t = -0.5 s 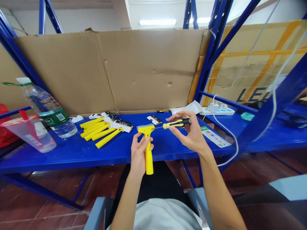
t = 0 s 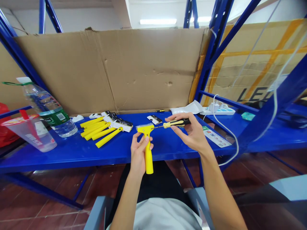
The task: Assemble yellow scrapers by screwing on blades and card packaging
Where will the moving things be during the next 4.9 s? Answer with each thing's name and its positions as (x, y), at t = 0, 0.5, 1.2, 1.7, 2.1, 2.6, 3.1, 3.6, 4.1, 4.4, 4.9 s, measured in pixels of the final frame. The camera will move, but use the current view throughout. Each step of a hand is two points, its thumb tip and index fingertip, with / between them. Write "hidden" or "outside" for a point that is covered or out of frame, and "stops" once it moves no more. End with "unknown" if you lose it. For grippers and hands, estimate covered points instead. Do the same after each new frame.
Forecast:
yellow scraper: (148, 148) (148, 148) (149, 148) (149, 149) (149, 149) (146, 152) stops
black and yellow screwdriver: (175, 123) (173, 125) (179, 125) (173, 127) (171, 131) (169, 129) (168, 131) (167, 129) stops
left hand: (150, 137)/(142, 133) (150, 137)/(142, 133) (150, 137)/(143, 133) (151, 137)/(143, 133) (152, 138)/(144, 134) (149, 141)/(142, 136) (149, 143)/(142, 138) stops
right hand: (171, 127)/(174, 120) (167, 127)/(171, 123) (172, 127)/(179, 121) (167, 130)/(172, 123) (165, 136)/(169, 129) (165, 133)/(170, 124) (162, 133)/(169, 126) (161, 134)/(169, 121) stops

